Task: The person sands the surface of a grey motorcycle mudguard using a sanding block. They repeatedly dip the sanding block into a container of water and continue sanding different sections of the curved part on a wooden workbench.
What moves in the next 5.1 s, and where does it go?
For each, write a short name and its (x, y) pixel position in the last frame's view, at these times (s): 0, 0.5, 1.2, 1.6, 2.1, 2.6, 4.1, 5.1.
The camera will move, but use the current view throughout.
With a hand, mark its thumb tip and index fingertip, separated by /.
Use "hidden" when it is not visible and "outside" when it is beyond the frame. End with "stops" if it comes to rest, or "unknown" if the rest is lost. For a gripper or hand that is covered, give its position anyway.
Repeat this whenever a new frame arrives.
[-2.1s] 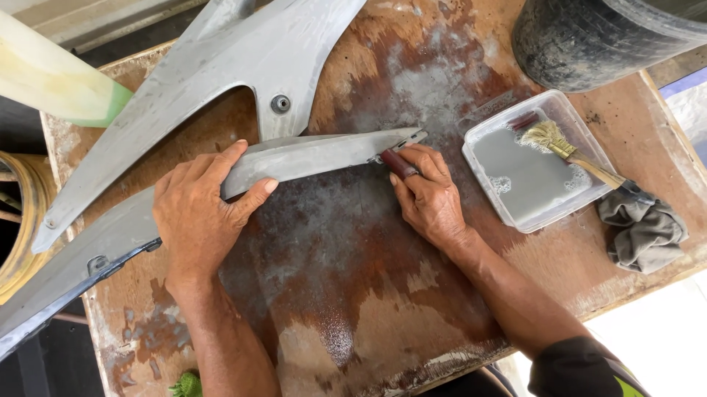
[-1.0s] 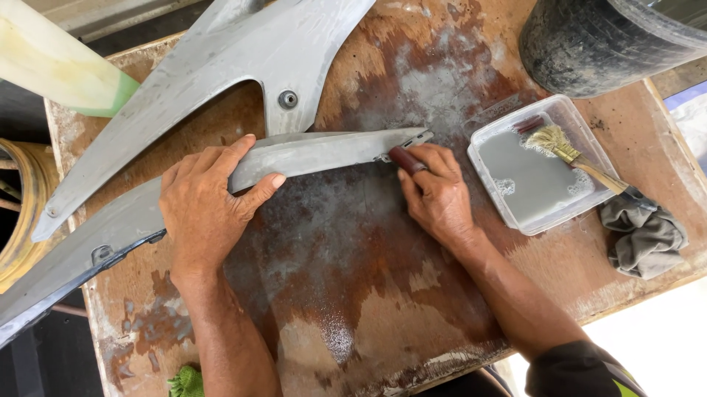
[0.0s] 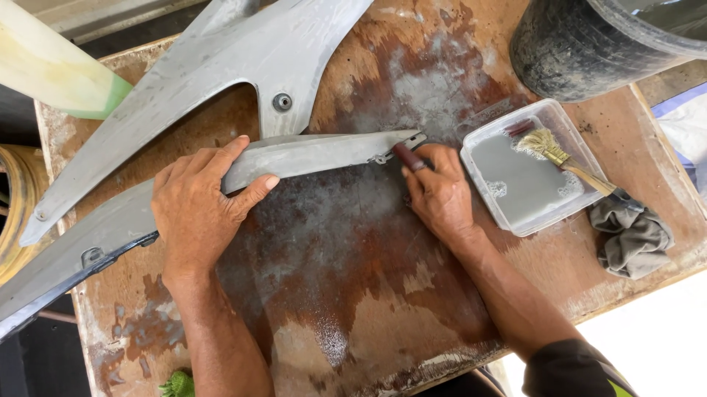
long curved grey mudguard: (137, 210) (140, 210) (141, 214) (150, 227) (147, 225) (148, 225) (147, 227) (130, 243)
maroon sanding block: (409, 157) (428, 140) (423, 146) (416, 152) (415, 150) (409, 156) (408, 150) (346, 172)
left hand: (279, 179)/(242, 144) (279, 179)/(241, 144) (281, 186)/(242, 149) (285, 192)/(251, 154) (286, 190)/(253, 158) (287, 189)/(253, 161) (288, 190)/(255, 160) (283, 200)/(254, 154)
right hand: (409, 171)/(409, 163) (427, 153)/(431, 158) (421, 159)/(423, 155) (413, 166)/(415, 157) (414, 164)/(414, 156) (408, 167)/(410, 162) (404, 162)/(410, 167) (342, 186)/(340, 179)

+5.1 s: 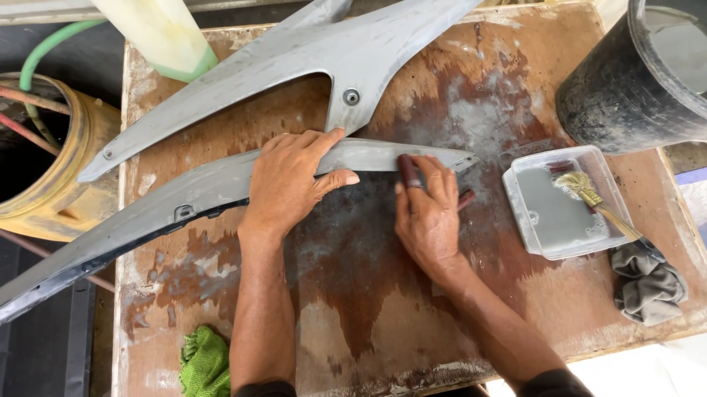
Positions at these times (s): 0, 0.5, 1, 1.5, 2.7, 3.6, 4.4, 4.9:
maroon sanding block: (409, 170) (382, 170) (364, 167) (365, 161) (376, 165) (435, 166) (454, 164) (453, 164)
left hand: (357, 178)/(339, 134) (340, 176)/(338, 138) (335, 175)/(334, 138) (337, 177)/(335, 140) (342, 176)/(340, 139) stops
right hand: (402, 182)/(400, 175) (373, 186)/(371, 175) (355, 184)/(352, 174) (356, 179)/(354, 169) (370, 181)/(367, 162) (426, 181)/(426, 170) (445, 175)/(449, 189) (450, 173)/(444, 171)

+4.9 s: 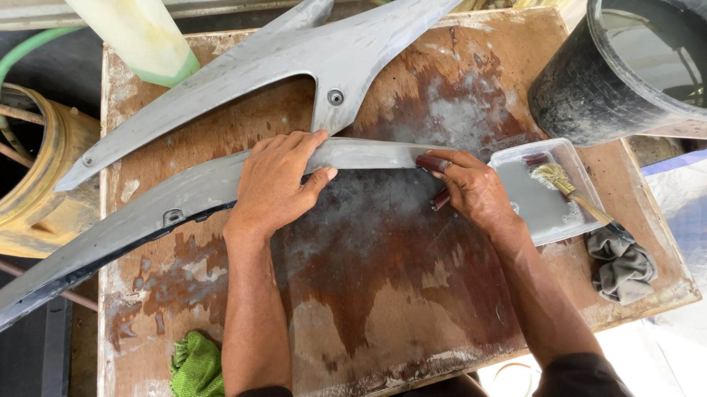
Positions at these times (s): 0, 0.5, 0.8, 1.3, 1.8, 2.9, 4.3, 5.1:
maroon sanding block: (432, 163) (432, 170) (421, 174) (389, 172) (347, 165) (440, 168) (428, 154) (397, 150)
right hand: (429, 171)/(424, 170) (421, 180)/(429, 189) (410, 184)/(412, 189) (378, 185)/(377, 184) (339, 184)/(336, 179) (438, 180)/(428, 170) (424, 164)/(422, 173) (390, 161)/(388, 167)

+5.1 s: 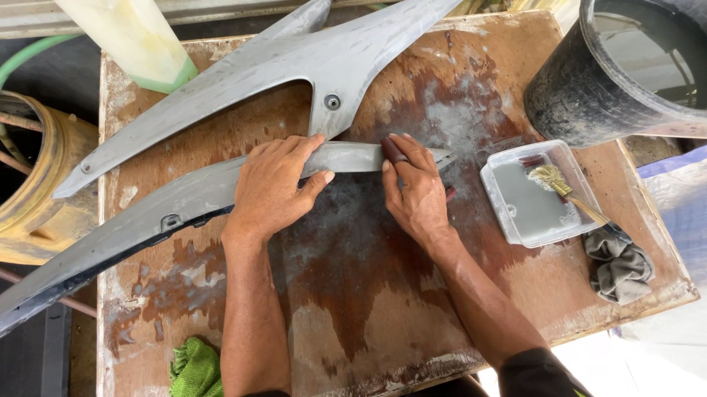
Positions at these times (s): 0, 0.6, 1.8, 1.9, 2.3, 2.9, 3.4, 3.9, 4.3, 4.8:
long curved grey mudguard: (203, 191) (203, 193) (203, 192) (203, 192) (204, 191) (203, 191) (204, 196) (218, 211) (262, 200) (262, 200)
maroon sanding block: (393, 151) (344, 152) (361, 142) (343, 144) (399, 148) (402, 147) (427, 151) (419, 159) (451, 146) (479, 163)
left hand: (326, 175)/(319, 142) (324, 177)/(317, 142) (325, 175)/(320, 142) (325, 176)/(319, 142) (326, 176)/(323, 140) (326, 177)/(333, 147) (327, 186)/(332, 153) (327, 222)/(336, 176) (356, 215)/(372, 175) (416, 196)/(420, 175)
right hand: (386, 162)/(385, 168) (340, 167)/(339, 168) (360, 157)/(356, 160) (337, 158)/(336, 158) (395, 160)/(394, 163) (397, 159)/(393, 165) (425, 164)/(424, 166) (411, 172)/(409, 170) (446, 158)/(437, 157) (470, 170)/(471, 185)

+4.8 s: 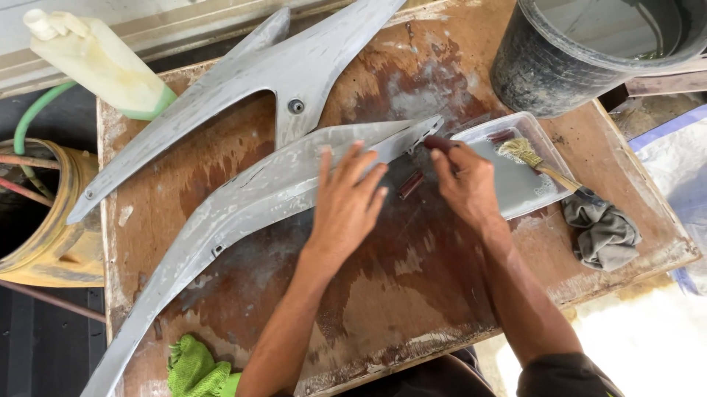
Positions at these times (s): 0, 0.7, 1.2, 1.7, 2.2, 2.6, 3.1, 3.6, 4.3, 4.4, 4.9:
long curved grey mudguard: (245, 203) (245, 203) (245, 203) (245, 203) (217, 216) (216, 222) (227, 206) stops
maroon sanding block: (439, 144) (514, 183) (503, 174) (356, 181) (361, 163) (355, 153) (357, 151) (336, 161) (333, 165) (351, 150) (351, 154)
left hand: (383, 186)/(385, 164) (492, 183)/(484, 185) (485, 175)/(497, 157) (322, 213)/(304, 154) (296, 209)/(296, 156) (308, 202)/(297, 156) (327, 178)/(303, 146) stops
right hand: (431, 153)/(435, 168) (516, 195)/(507, 188) (493, 180)/(498, 185) (352, 193)/(349, 196) (356, 179)/(347, 159) (350, 167)/(341, 148) (349, 166)/(344, 145) (333, 178)/(323, 154) (328, 179)/(319, 162) (345, 164)/(341, 148) (346, 168)/(341, 145)

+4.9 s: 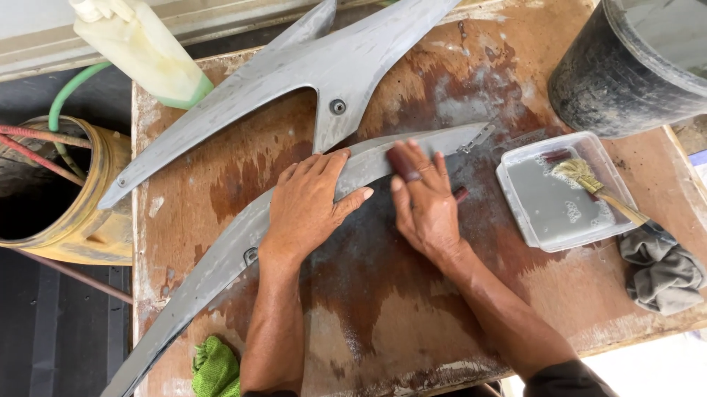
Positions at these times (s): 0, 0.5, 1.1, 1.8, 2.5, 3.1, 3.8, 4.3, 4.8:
long curved grey mudguard: (264, 211) (266, 209) (263, 214) (265, 217) (263, 217) (267, 218) (259, 220) (239, 231) (263, 227)
maroon sanding block: (402, 163) (389, 176) (401, 166) (398, 157) (382, 166) (423, 145) (401, 156) (403, 144) (394, 150)
left hand: (368, 190)/(347, 155) (370, 190)/(348, 154) (368, 192)/(347, 156) (370, 203)/(349, 160) (368, 208)/(349, 162) (369, 207)/(349, 161) (364, 212)/(343, 157) (334, 219)/(317, 161) (353, 205)/(340, 149)
right hand: (395, 178)/(391, 152) (383, 192)/(374, 163) (395, 179)/(390, 154) (389, 167)/(384, 155) (372, 175)/(368, 163) (414, 154)/(413, 141) (389, 171)/(387, 147) (385, 165)/(391, 136) (386, 161)/(382, 141)

